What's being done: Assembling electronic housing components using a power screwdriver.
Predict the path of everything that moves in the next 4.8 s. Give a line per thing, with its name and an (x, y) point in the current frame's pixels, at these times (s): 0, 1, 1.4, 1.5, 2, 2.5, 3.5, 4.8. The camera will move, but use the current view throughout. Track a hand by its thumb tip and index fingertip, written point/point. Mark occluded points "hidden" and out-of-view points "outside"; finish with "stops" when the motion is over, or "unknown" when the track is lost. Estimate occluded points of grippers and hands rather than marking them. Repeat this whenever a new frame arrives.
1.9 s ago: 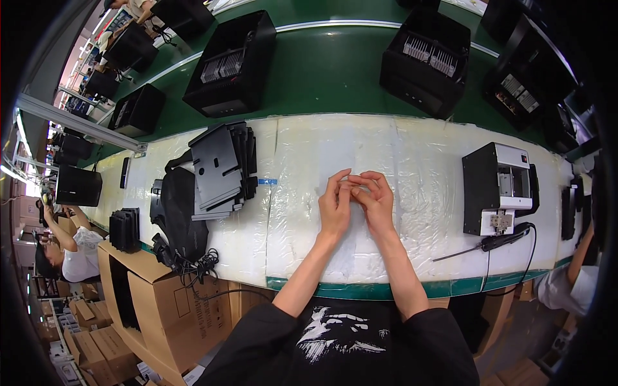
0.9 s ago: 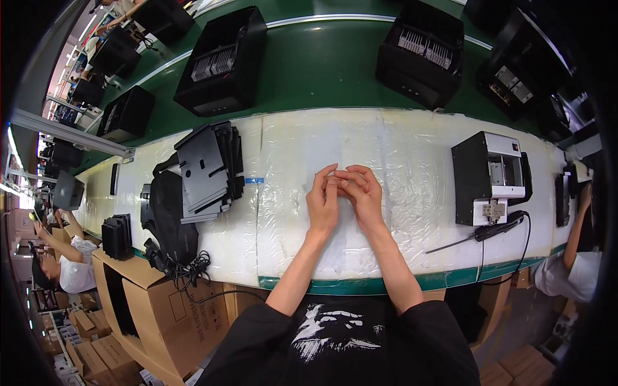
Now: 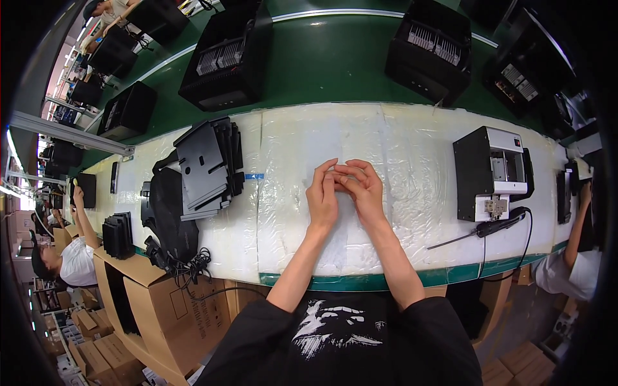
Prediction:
black housing with silver heat sinks: (227, 56) (227, 56) (227, 56) (227, 56) (227, 56) (227, 56) (265, 40) (324, 188)
left hand: (328, 174)/(335, 161) (328, 174)/(337, 163) (327, 174)/(337, 164) (328, 174)/(338, 165) (328, 174)/(338, 165) (329, 174)/(339, 165) (246, 85)/(253, 63) (322, 282)/(340, 279)
right hand: (345, 178)/(348, 163) (345, 178)/(346, 166) (344, 178)/(345, 167) (344, 178)/(345, 167) (345, 178)/(346, 165) (344, 179)/(348, 166) (365, 167)/(361, 159) (373, 137)/(380, 118)

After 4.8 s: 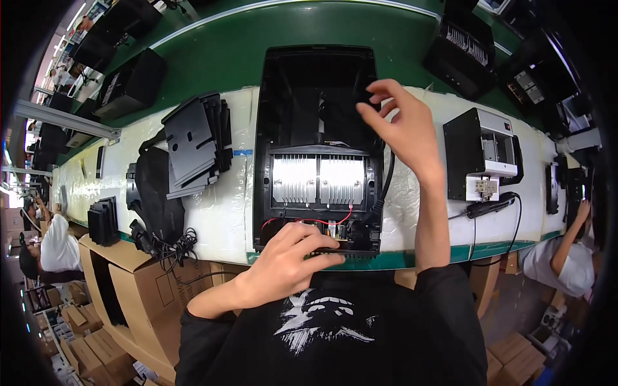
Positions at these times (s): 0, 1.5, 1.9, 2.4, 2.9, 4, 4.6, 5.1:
black power cord: (388, 179) (462, 234) (413, 259) (396, 253) (383, 248) (380, 245) (377, 247) (384, 246)
left hand: (315, 258)/(334, 254) (375, 222)/(376, 204) (377, 238)/(378, 228) (362, 238)/(367, 228) (363, 242)/(367, 227) (366, 241)/(369, 228) (363, 243)/(364, 231) (362, 243)/(369, 234)
right hand: (368, 109)/(375, 93) (531, 255)/(547, 233) (383, 290)/(383, 284) (378, 253)/(398, 260) (387, 244)/(387, 267) (379, 249)/(400, 256) (382, 244)/(393, 255) (387, 244)/(394, 252)

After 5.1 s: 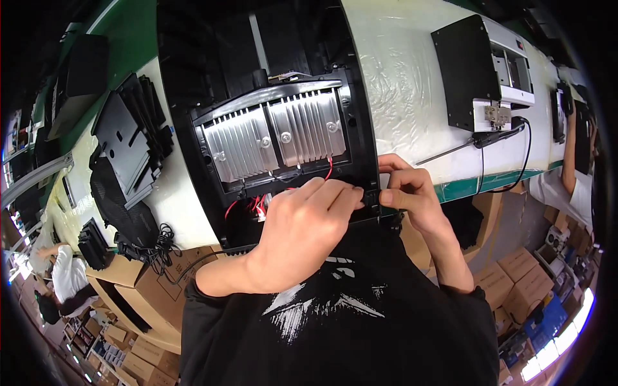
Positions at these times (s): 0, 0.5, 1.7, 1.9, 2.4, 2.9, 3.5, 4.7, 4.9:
black housing with silver heat sinks: (268, 116) (273, 115) (264, 112) (263, 115) (260, 103) (259, 105) (286, 120) (197, 133) (245, 162)
black plastic divider plate: (121, 140) (121, 140) (121, 140) (121, 140) (121, 140) (121, 140) (121, 140) (345, 72) outside
black power cord: (375, 200) (380, 187) (370, 202) (371, 202) (392, 234) stops
left hand: (344, 209)/(351, 198) (350, 199)/(357, 192) (365, 201)/(348, 193) (364, 202)/(349, 195) (270, 186)/(272, 176) (209, 186)/(201, 149) (191, 176)/(175, 147) (248, 230)/(247, 250) (229, 167)/(225, 143)
right hand: (377, 201)/(388, 207) (383, 184)/(385, 199) (373, 198)/(370, 171) (373, 199)/(370, 172) (367, 178)/(363, 155) (353, 161)/(359, 107) (394, 173)/(396, 132) (395, 155)/(417, 91) (479, 82)/(507, 37)

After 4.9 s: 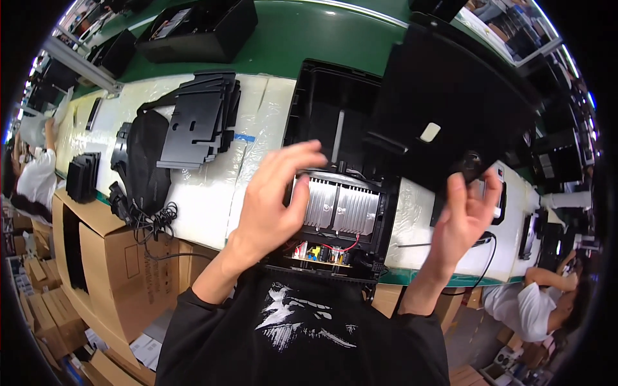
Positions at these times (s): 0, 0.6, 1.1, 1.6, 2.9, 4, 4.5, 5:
black housing with silver heat sinks: (338, 174) (325, 175) (325, 173) (324, 173) (331, 171) (336, 174) (364, 180) (369, 177)
black plastic divider plate: (449, 111) (353, 112) (346, 119) (334, 138) (339, 156) (362, 150) stops
black power screwdriver: (479, 238) (479, 238) (479, 238) (479, 238) (479, 238) (466, 242) (525, 302) (528, 305)
left hand: (302, 179)/(316, 163) (284, 162)/(284, 128) (282, 165)/(283, 129) (284, 164)/(284, 130) (284, 164)/(286, 132) (276, 173)/(276, 133) (295, 199)/(296, 146) (301, 201)/(307, 155)
right hand: (453, 179)/(476, 158) (418, 145)/(419, 121) (415, 150)/(414, 130) (399, 158)/(389, 138) (368, 165)/(364, 155) (473, 235)/(469, 244) (544, 309)/(545, 289) (538, 337)/(543, 289)

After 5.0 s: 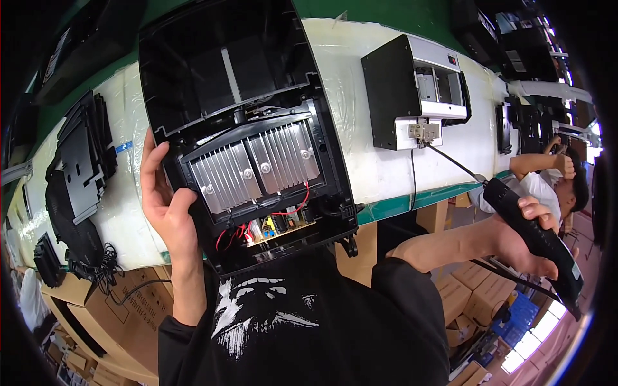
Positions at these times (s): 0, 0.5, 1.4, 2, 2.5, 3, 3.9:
black housing with silver heat sinks: (246, 130) (244, 135) (233, 143) (232, 147) (238, 149) (235, 149) (238, 139)
black power screwdriver: (529, 232) (525, 100) (533, 331) (441, 306) (442, 299) (440, 294) (529, 262)
left hand: (186, 195)/(167, 142) (185, 194)/(166, 142) (178, 171)/(157, 120) (179, 175)/(155, 117) (179, 177)/(158, 114) (177, 177)/(154, 114) (178, 177)/(158, 121)
right hand: (546, 286)/(548, 224) (573, 97)/(533, 69) unknown

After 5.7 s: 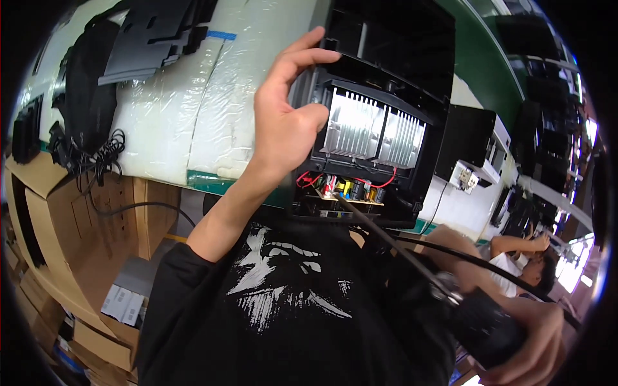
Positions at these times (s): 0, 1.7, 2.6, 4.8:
black housing with silver heat sinks: (379, 111) (350, 97) (360, 96) (351, 140)
black plastic divider plate: (388, 73) (388, 73) (384, 69) (350, 154)
black power screwdriver: (492, 333) (356, 313) (501, 298) (545, 218)
left hand: (314, 104)/(335, 59) (323, 108)/(341, 84) (298, 55)/(352, 11) (242, 97)/(224, 61)

